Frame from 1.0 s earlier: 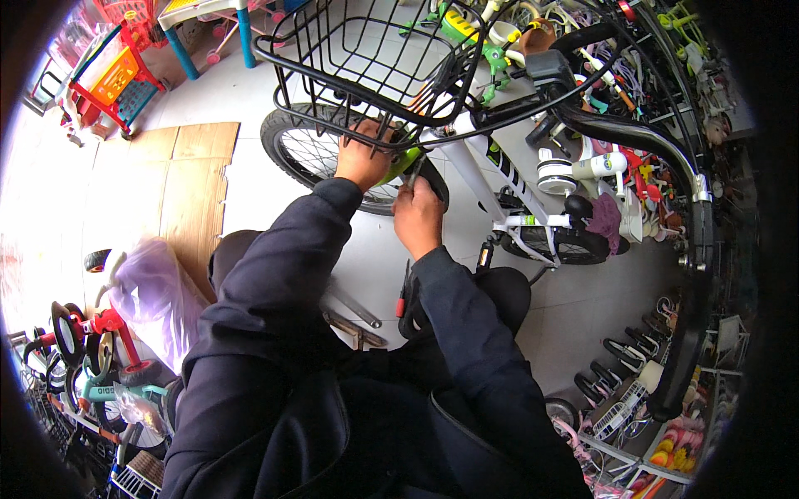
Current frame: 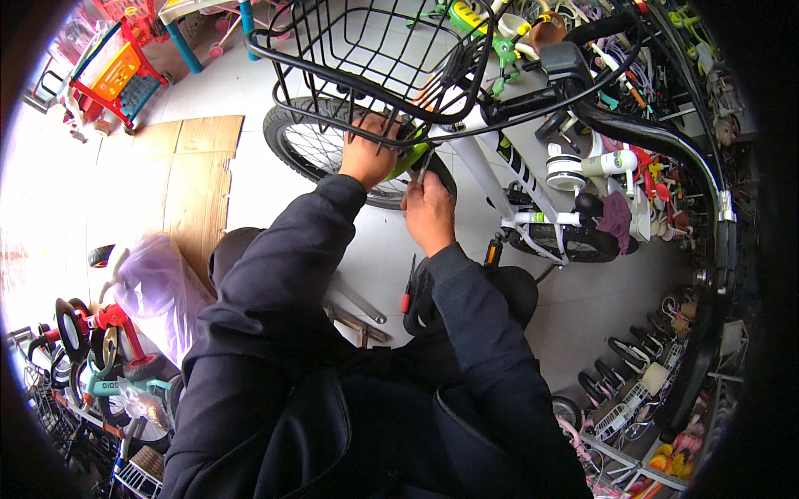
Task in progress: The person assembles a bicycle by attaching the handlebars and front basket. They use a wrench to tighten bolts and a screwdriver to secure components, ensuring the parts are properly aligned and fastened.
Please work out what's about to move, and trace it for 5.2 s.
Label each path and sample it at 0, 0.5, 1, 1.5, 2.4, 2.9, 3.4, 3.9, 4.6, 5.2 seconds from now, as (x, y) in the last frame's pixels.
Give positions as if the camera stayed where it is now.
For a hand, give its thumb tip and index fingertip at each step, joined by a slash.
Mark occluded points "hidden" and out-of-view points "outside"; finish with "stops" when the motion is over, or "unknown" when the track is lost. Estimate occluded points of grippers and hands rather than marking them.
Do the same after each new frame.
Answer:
silver open-end wrench: (422, 173) (429, 169) (418, 175) (421, 173) (437, 163) (441, 155) (431, 169) (426, 170) (431, 167) (438, 202)
left hand: (392, 138)/(398, 120) (395, 140)/(397, 120) (394, 141)/(396, 120) (395, 139)/(396, 121) (394, 139)/(396, 119) (389, 139)/(397, 122) (392, 139)/(398, 123) (397, 139)/(399, 119) (394, 135)/(399, 121) (379, 171)/(377, 178)
right hand: (412, 177)/(410, 191) (423, 178)/(418, 193) (406, 186)/(405, 182) (410, 181)/(405, 180) (441, 171)/(442, 160) (452, 161)/(448, 147) (428, 182)/(435, 162) (413, 191)/(435, 165) (427, 178)/(433, 157) (436, 226)/(427, 222)

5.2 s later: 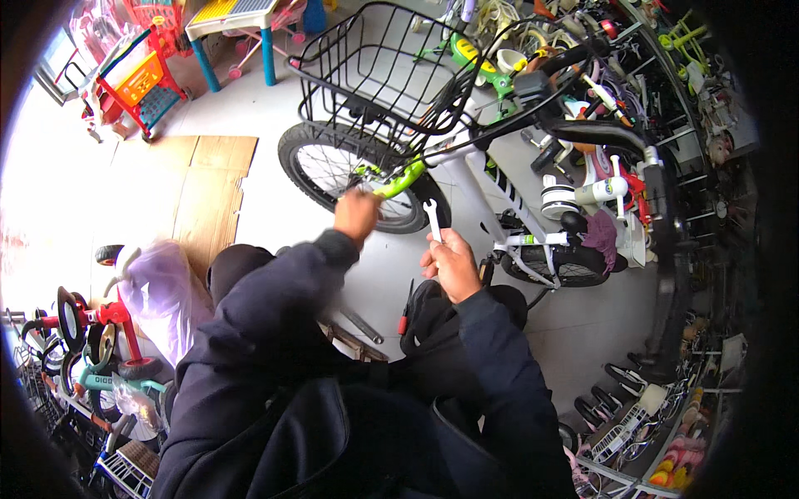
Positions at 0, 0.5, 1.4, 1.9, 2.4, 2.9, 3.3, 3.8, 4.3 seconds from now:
silver open-end wrench: (434, 223) hidden hidden hidden hidden hidden hidden (411, 221) (415, 223)
small metal hand tool: hidden (366, 201) (372, 203) (362, 196) (359, 171) (360, 171) (361, 183) (354, 180) (371, 176)
left hand: (382, 194)/(381, 201) (377, 195)/(387, 208) (381, 202)/(391, 210) (371, 192)/(376, 199) (372, 166)/(376, 171) (372, 165)/(375, 172) (370, 179)/(377, 187) (372, 178)/(369, 186) (376, 175)/(378, 175)
right hand: (432, 245)/(425, 242) (599, 109)/(572, 107) (617, 44)/(605, 31) (574, 117)/(560, 110) (499, 189)/(511, 173) (497, 189)/(509, 170) (485, 197)/(505, 178) (407, 235)/(399, 246) (418, 239)/(407, 252)

